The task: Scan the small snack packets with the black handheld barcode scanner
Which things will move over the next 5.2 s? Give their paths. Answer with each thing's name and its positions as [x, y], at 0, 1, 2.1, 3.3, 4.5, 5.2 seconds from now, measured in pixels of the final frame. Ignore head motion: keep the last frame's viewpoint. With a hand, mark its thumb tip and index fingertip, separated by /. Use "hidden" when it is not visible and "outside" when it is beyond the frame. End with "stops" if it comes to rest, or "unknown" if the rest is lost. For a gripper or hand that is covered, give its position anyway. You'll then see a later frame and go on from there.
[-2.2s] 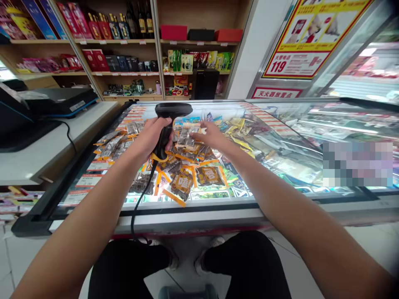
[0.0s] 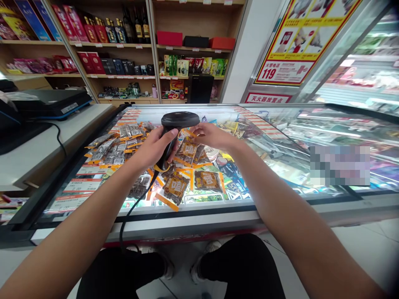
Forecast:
black handheld barcode scanner: [173, 135] [184, 150] [174, 141] [173, 140] stops
orange-edged snack packet: [189, 146] [218, 128] hidden hidden hidden hidden
orange-edged snack packet: hidden hidden [201, 156] [200, 154] [216, 131] hidden
orange-edged snack packet: hidden hidden [186, 156] [186, 156] [186, 156] [200, 138]
left hand: [180, 129]/[175, 138] [188, 138]/[192, 154] [182, 130]/[177, 146] [182, 131]/[176, 144] [177, 123]/[177, 138] [177, 127]/[175, 144]
right hand: [190, 141]/[188, 134] [212, 112]/[222, 116] [195, 139]/[190, 126] [190, 158]/[193, 146] [212, 133]/[212, 125] [194, 131]/[193, 127]

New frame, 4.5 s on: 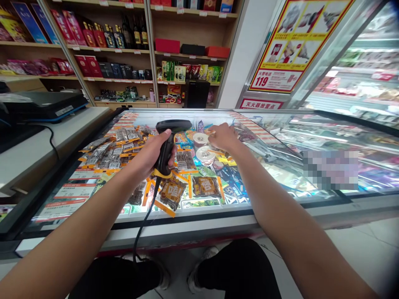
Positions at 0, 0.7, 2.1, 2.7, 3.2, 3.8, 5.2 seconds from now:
black handheld barcode scanner: [168, 141] [168, 143] [166, 141] [180, 154] [175, 149] [158, 135] [180, 156]
orange-edged snack packet: [185, 159] [197, 143] hidden hidden hidden hidden hidden
orange-edged snack packet: [206, 186] [206, 186] [209, 145] [211, 134] [207, 148] hidden hidden
orange-edged snack packet: [171, 193] [171, 193] [171, 193] [171, 193] [171, 193] [169, 192] [217, 137]
left hand: [174, 128]/[175, 143] [174, 131]/[172, 148] [173, 129]/[171, 144] [188, 142]/[189, 158] [181, 135]/[183, 152] [160, 118]/[167, 133] [185, 143]/[188, 162]
right hand: [209, 137]/[208, 129] [191, 135]/[190, 131] [197, 152]/[198, 149] [214, 107]/[202, 119] [197, 130]/[201, 136] [180, 193]/[187, 182] [212, 130]/[219, 126]

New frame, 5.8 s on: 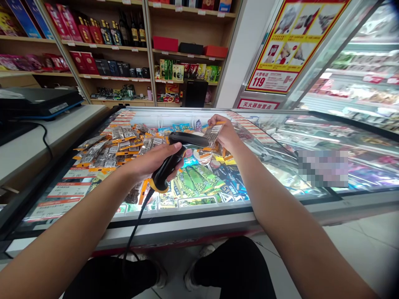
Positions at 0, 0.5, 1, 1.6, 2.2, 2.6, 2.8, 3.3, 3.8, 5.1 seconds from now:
black handheld barcode scanner: [175, 154] [165, 142] [166, 144] [157, 135] [162, 140] [169, 146] [167, 145] [156, 134] [148, 127] [170, 147]
orange-edged snack packet: [213, 137] [198, 165] [208, 153] hidden hidden hidden hidden hidden hidden hidden
orange-edged snack packet: hidden hidden hidden [162, 176] [193, 140] [196, 141] [199, 142] [205, 149] hidden hidden
orange-edged snack packet: hidden hidden hidden hidden [167, 173] [167, 173] [167, 173] [164, 173] [181, 163] hidden
left hand: [183, 143]/[181, 164] [170, 127]/[169, 145] [173, 130]/[172, 148] [162, 118]/[166, 133] [169, 126]/[168, 143] [178, 135]/[173, 157] [176, 134]/[170, 154] [164, 120]/[163, 135] [151, 109]/[156, 125] [175, 133]/[175, 156]
right hand: [206, 127]/[215, 126] [201, 126]/[199, 127] [201, 153]/[200, 136] [165, 179]/[161, 160] [191, 129]/[187, 128] [194, 129]/[189, 128] [198, 130]/[194, 129] [168, 189]/[157, 168] [180, 174]/[177, 160] unknown

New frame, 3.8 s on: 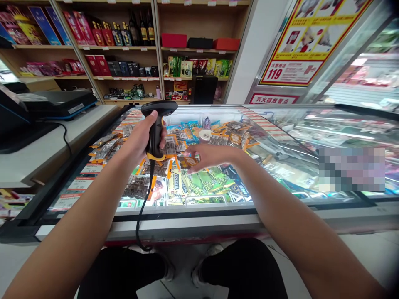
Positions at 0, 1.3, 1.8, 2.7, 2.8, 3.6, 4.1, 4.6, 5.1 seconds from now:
black handheld barcode scanner: [156, 125] [178, 144] [169, 136] [181, 150] [181, 150] [166, 135] [165, 131] [165, 132] [172, 139]
orange-edged snack packet: hidden [193, 160] [193, 159] [211, 131] [211, 131] hidden hidden hidden hidden
orange-edged snack packet: hidden hidden hidden hidden hidden hidden [181, 137] [181, 139] [201, 132]
left hand: [159, 107]/[164, 122] [183, 131]/[182, 154] [174, 121]/[175, 137] [188, 137]/[188, 156] [188, 137]/[188, 157] [170, 117]/[174, 133] [168, 113]/[173, 131] [168, 114]/[174, 131] [178, 125]/[178, 142]

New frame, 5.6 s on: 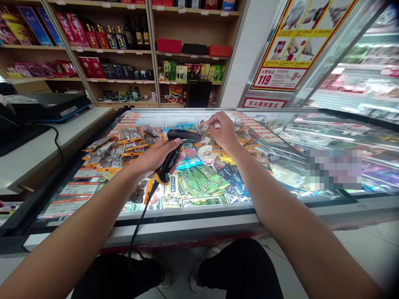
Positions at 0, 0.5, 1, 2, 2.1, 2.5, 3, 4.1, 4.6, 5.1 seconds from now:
black handheld barcode scanner: [173, 150] [156, 131] [158, 131] [177, 147] [177, 147] [154, 127] [153, 127] [176, 152] [175, 151] [151, 127]
orange-edged snack packet: hidden [172, 146] [176, 145] [204, 126] [203, 126] [204, 150] hidden hidden hidden hidden
orange-edged snack packet: hidden hidden hidden hidden hidden [165, 155] [169, 155] [203, 158] [203, 158] hidden
left hand: [182, 138]/[179, 156] [158, 113]/[161, 130] [161, 116]/[164, 132] [186, 149]/[178, 157] [185, 149]/[177, 157] [161, 118]/[157, 129] [160, 116]/[158, 128] [184, 154]/[175, 161] [183, 149]/[175, 160] [153, 113]/[155, 127]
right hand: [212, 125]/[209, 125] [191, 138]/[188, 133] [173, 154]/[180, 144] [202, 119]/[207, 123] [202, 118]/[207, 123] [198, 134]/[204, 122] [178, 153]/[176, 153] [193, 137]/[196, 143] [194, 135]/[196, 141] [191, 135]/[191, 130]

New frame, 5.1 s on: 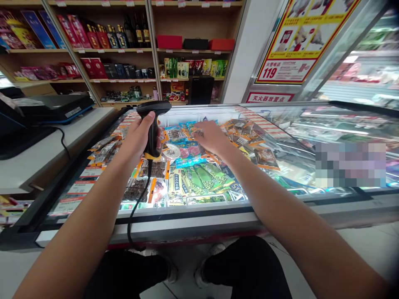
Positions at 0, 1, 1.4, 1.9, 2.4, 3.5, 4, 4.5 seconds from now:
black handheld barcode scanner: [153, 125] [171, 143] [182, 151] [170, 138] [150, 123] [171, 142] [149, 123] [153, 125]
orange-edged snack packet: [177, 135] [206, 127] [209, 128] [211, 136] hidden hidden hidden hidden
orange-edged snack packet: [157, 169] hidden hidden hidden [155, 169] [195, 141] hidden hidden
orange-edged snack packet: hidden hidden hidden hidden hidden hidden [164, 150] [174, 146]
left hand: [155, 111]/[157, 125] [181, 137]/[174, 147] [190, 145]/[184, 157] [178, 131]/[173, 142] [157, 110]/[155, 124] [181, 134]/[175, 145] [154, 107]/[154, 124] [159, 111]/[158, 127]
right hand: [194, 133]/[194, 127] [210, 117]/[210, 114] [213, 116]/[213, 114] [215, 119]/[215, 113] [159, 176]/[164, 164] [198, 125]/[199, 124] [178, 139]/[182, 138] [179, 145]/[182, 147]

